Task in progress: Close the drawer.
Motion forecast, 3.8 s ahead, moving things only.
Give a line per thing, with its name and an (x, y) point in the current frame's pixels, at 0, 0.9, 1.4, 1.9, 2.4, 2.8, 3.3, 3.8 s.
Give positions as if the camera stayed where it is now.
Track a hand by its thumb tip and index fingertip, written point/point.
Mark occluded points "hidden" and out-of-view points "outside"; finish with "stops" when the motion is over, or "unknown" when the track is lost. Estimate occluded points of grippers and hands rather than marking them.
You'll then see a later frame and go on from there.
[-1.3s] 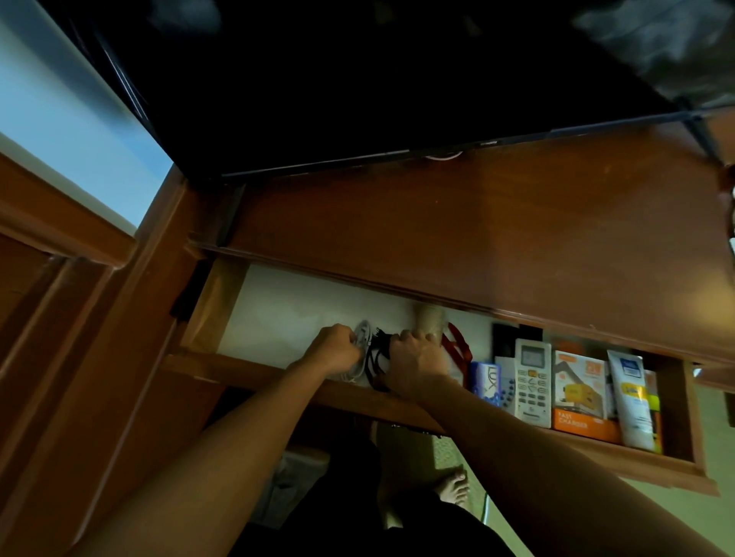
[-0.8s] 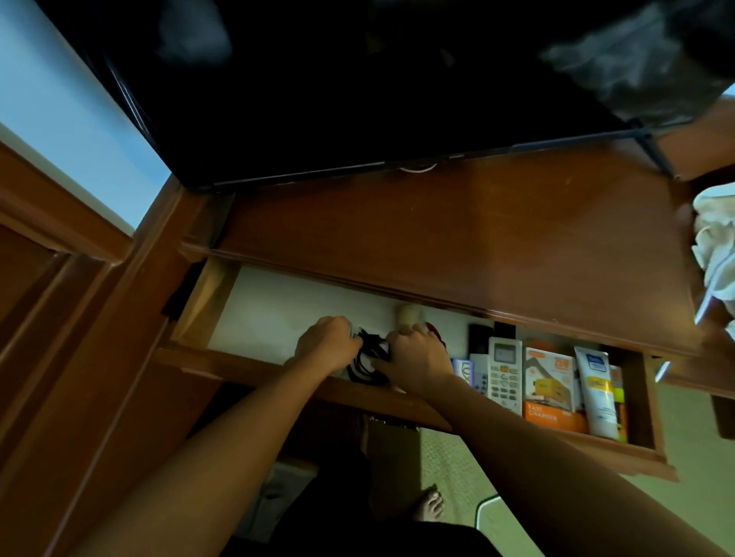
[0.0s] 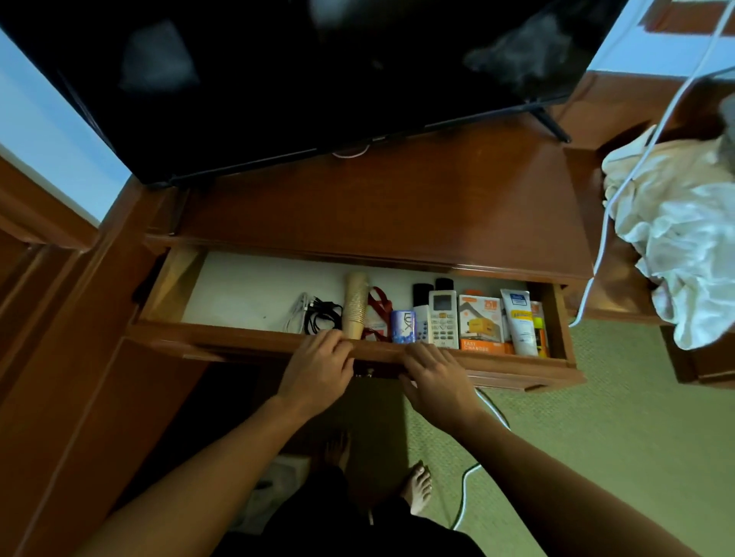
wooden drawer: (358, 333) (361, 325) (360, 294) (364, 286) (366, 284) (369, 280) (368, 274) (368, 266)
left hand: (352, 359)/(351, 346) (354, 379)/(333, 329) (358, 327)/(341, 284) (346, 287)/(342, 245) (345, 289)/(347, 236) (344, 272)/(348, 239) (340, 273)/(342, 247) (343, 267)/(345, 233)
right hand: (404, 382)/(404, 361) (371, 383)/(402, 340) (379, 329)/(406, 293) (398, 306)/(410, 253) (392, 309)/(407, 247) (406, 286)/(408, 248) (406, 269)/(407, 245) (402, 281)/(406, 236)

